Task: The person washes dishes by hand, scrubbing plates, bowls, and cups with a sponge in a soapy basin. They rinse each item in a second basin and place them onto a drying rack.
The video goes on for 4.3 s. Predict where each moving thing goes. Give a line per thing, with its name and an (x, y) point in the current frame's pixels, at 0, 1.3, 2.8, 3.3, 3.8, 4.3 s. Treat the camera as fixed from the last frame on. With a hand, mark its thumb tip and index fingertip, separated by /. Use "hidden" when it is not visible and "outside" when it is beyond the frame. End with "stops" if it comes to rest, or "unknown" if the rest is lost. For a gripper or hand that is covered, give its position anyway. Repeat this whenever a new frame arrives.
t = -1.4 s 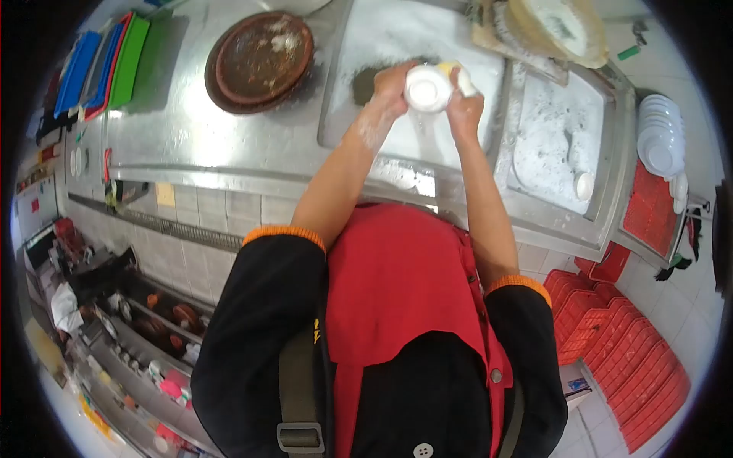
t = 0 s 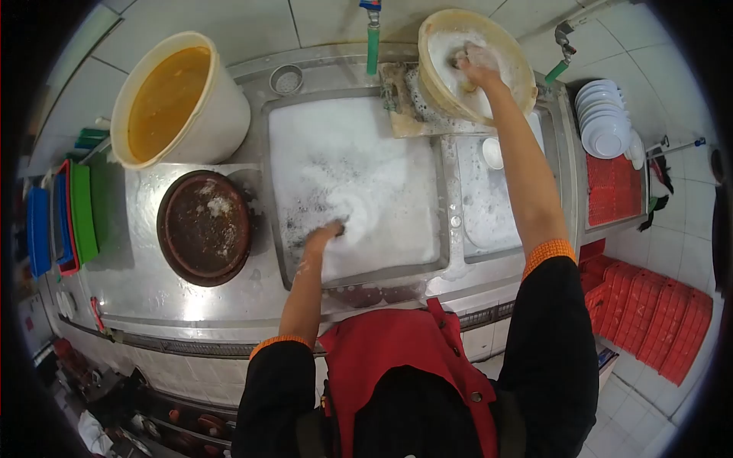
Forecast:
yellow and green sponge: (467, 78) hidden hidden (487, 57) (410, 149) (382, 184)
small pale blue bowl: hidden hidden hidden hidden (327, 203) (340, 193)
small cream bowl: hidden hidden hidden (342, 175) (353, 199) (353, 199)
left hand: (342, 215)/(325, 211) (384, 197)/(394, 200) (335, 207)/(326, 202) (332, 180)/(333, 190) (326, 213)/(312, 196) (310, 193)/(329, 183)
right hand: (458, 56)/(464, 47) (410, 208)/(408, 215) (460, 88)/(458, 63) (477, 67)/(494, 52) (406, 146)/(405, 134) (370, 192)/(370, 176)

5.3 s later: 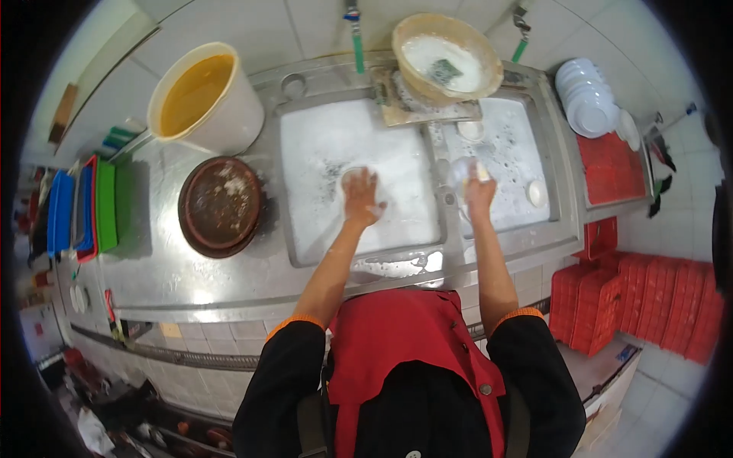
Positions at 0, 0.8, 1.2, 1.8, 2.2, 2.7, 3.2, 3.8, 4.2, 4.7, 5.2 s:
yellow and green sponge: (482, 173) (451, 57) hidden hidden hidden (517, 189) (478, 53) (450, 40) (428, 32) (378, 150) (381, 162)
small pale blue bowl: (464, 173) (478, 159) stops
small cream bowl: (350, 180) (338, 198) (329, 169) (348, 172) (380, 177) (503, 175) (488, 193) stops
small white bowl: hidden hidden hidden hidden hidden hidden hidden hidden (325, 154) (345, 188) (337, 188)
left hand: (381, 201)/(373, 179) (329, 183)/(338, 186) (303, 155)/(324, 152) (326, 159)/(344, 163) (359, 173)/(371, 172) (367, 210)/(362, 198) (363, 213)/(348, 205) (339, 170)/(339, 171) (307, 149)/(320, 144) (355, 197)/(333, 174) (357, 199)/(335, 175)
right hand: (467, 162)/(465, 171) (454, 68)/(461, 51) (431, 74)/(430, 63) (340, 160)/(341, 166) (389, 160)/(377, 168) (501, 170)/(501, 173) (474, 65)/(480, 66) (417, 62)/(420, 54) (427, 39)/(437, 28) (380, 154)/(388, 135) (378, 174)/(387, 155)

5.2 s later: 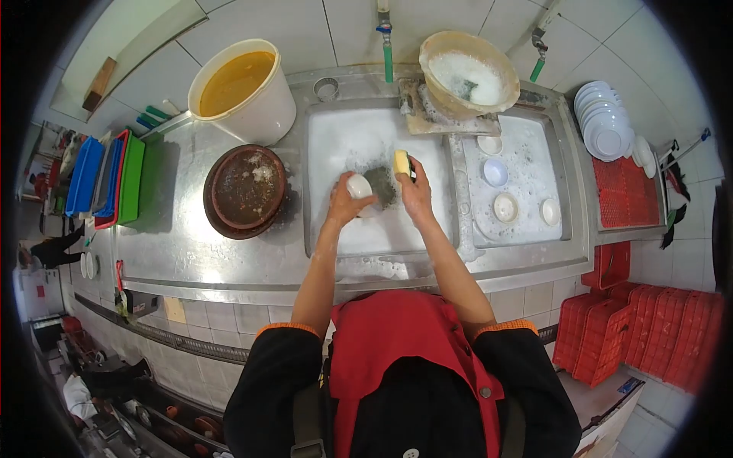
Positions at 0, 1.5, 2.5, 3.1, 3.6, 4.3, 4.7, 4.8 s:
yellow and green sponge: (402, 164) (522, 92) (372, 120) (435, 179) (530, 161) (439, 141) (378, 134) (389, 142)
small white bowl: (359, 188) (502, 225) (502, 225) (502, 225) hidden hidden hidden hidden
small pale blue bowl: hidden hidden hidden (415, 188) (487, 203) stops
small cream bowl: hidden hidden hidden (358, 160) (356, 152) (352, 139) (366, 143) (371, 150)
left hand: (376, 197)/(358, 174) (374, 228)/(367, 215) (355, 132)/(368, 127) (389, 163)/(390, 158) (356, 201)/(354, 199) (340, 126)/(357, 115) (349, 131)/(362, 132) (354, 135)/(364, 141)
right hand: (398, 174)/(408, 159) (510, 100)/(520, 97) (360, 137)/(363, 119) (430, 165)/(431, 179) (521, 158)/(533, 158) (442, 68)/(446, 60) (370, 127)/(374, 137) (381, 130)/(381, 146)

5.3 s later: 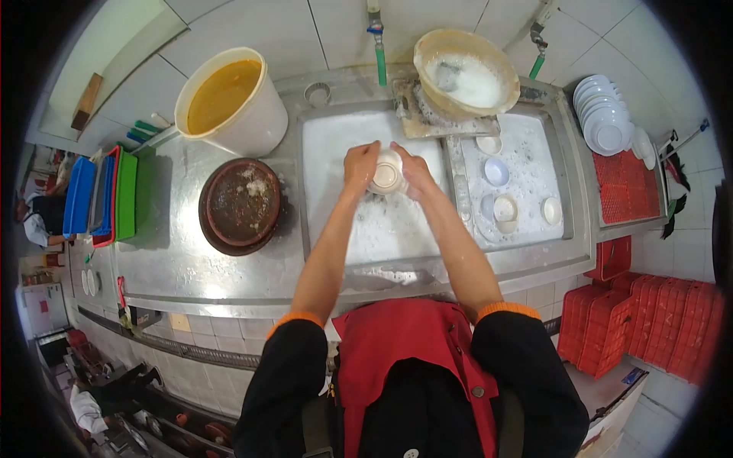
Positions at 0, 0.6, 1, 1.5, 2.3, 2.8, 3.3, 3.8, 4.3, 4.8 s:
yellow and green sponge: (441, 171) (500, 199) (527, 116) (490, 129) (412, 162) (397, 163) (381, 164) (547, 202) (439, 74) (432, 58)
small cream bowl: (386, 175) (484, 188) (489, 212) stops
small white bowl: hidden hidden hidden hidden (369, 181) (375, 178) (383, 175) (524, 205) (526, 212) (528, 220)
small white bowl: hidden hidden hidden hidden hidden (431, 169) (431, 169) (431, 169) (396, 155) (361, 143)
left hand: (376, 148)/(378, 160) (384, 202)/(380, 202) (376, 225)/(366, 222) (374, 226)/(368, 228) (384, 195)/(357, 167) (358, 160)/(361, 152) (372, 156)/(376, 170) (397, 172)/(396, 142) (386, 194)/(381, 183) (345, 128)/(364, 125)
right hand: (392, 154)/(387, 165) (497, 179)/(496, 191) (515, 118)/(532, 117) (454, 103)/(457, 99) (409, 162)/(414, 162) (380, 151)/(374, 159) (384, 171)/(391, 154) (544, 190)/(540, 199) (441, 83)/(444, 72) (427, 73)/(436, 58)

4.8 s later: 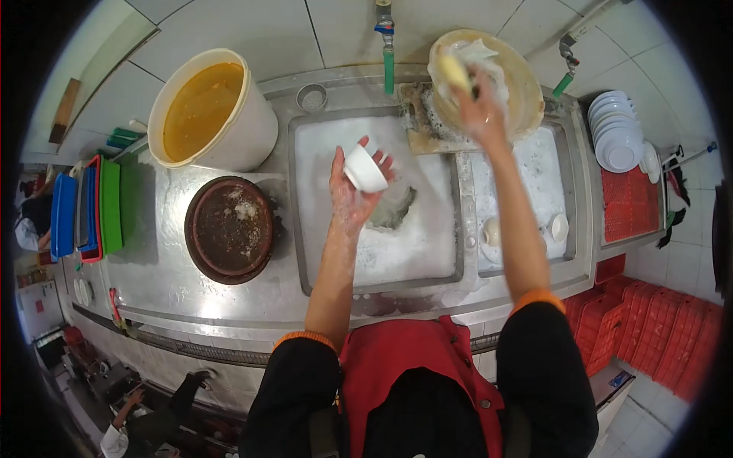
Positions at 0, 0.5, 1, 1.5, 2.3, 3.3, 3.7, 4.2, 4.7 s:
yellow and green sponge: (455, 72) (417, 189) (510, 170) (574, 161) hidden hidden hidden (508, 222) hidden
small white bowl: (364, 169) (386, 196) (465, 187) (537, 219) stops
small pale blue bowl: hidden hidden hidden hidden hidden (388, 189) (396, 236) (489, 215) (495, 170)
small cream bowl: hidden hidden hidden hidden hidden (332, 229) (332, 229) (355, 212) (377, 195)
left hand: (345, 151)/(368, 145) (369, 161)/(382, 163) (427, 212)/(428, 202) (376, 191)/(379, 175) (386, 204)/(384, 189) (394, 214)/(367, 185) (399, 205)/(402, 204) (365, 208)/(367, 189) (353, 183)/(367, 179)
right hand: (448, 92)/(459, 71) (398, 178)/(393, 184) (495, 181)/(481, 197) (564, 160)/(581, 159) (458, 91)/(464, 77) (411, 180)/(387, 178) (409, 217)/(408, 228) (515, 205)/(514, 214) (445, 103)/(448, 102)

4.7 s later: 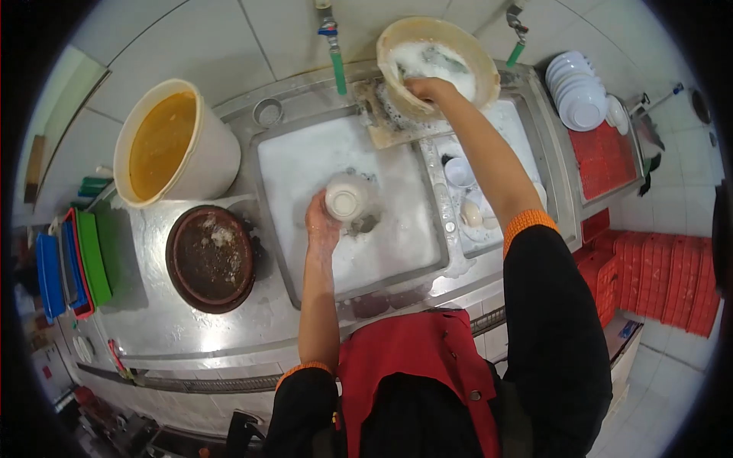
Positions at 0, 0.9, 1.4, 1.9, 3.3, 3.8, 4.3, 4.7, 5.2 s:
yellow and green sponge: hidden hidden (503, 168) hidden (379, 184) (501, 199) (432, 57) (411, 95) (377, 160)
small cream bowl: (347, 197) (416, 212) (454, 173) stops
small pale blue bowl: hidden hidden hidden hidden (359, 198) (492, 177) (498, 151) stops
left hand: (322, 189)/(335, 183) (385, 194)/(390, 189) (339, 171)/(341, 166) (353, 213)/(344, 210) (340, 178)/(355, 170) (335, 203)/(324, 197) (350, 259)/(340, 249) (342, 233)/(326, 225) (344, 162)/(333, 147)
right hand: (400, 93)/(403, 92) (435, 192)/(438, 197) (491, 164)/(512, 171) (421, 87)/(419, 75) (365, 183)/(367, 186) (506, 177)/(501, 183) (438, 72)/(449, 60) (420, 76)/(418, 64) (350, 157)/(351, 156)

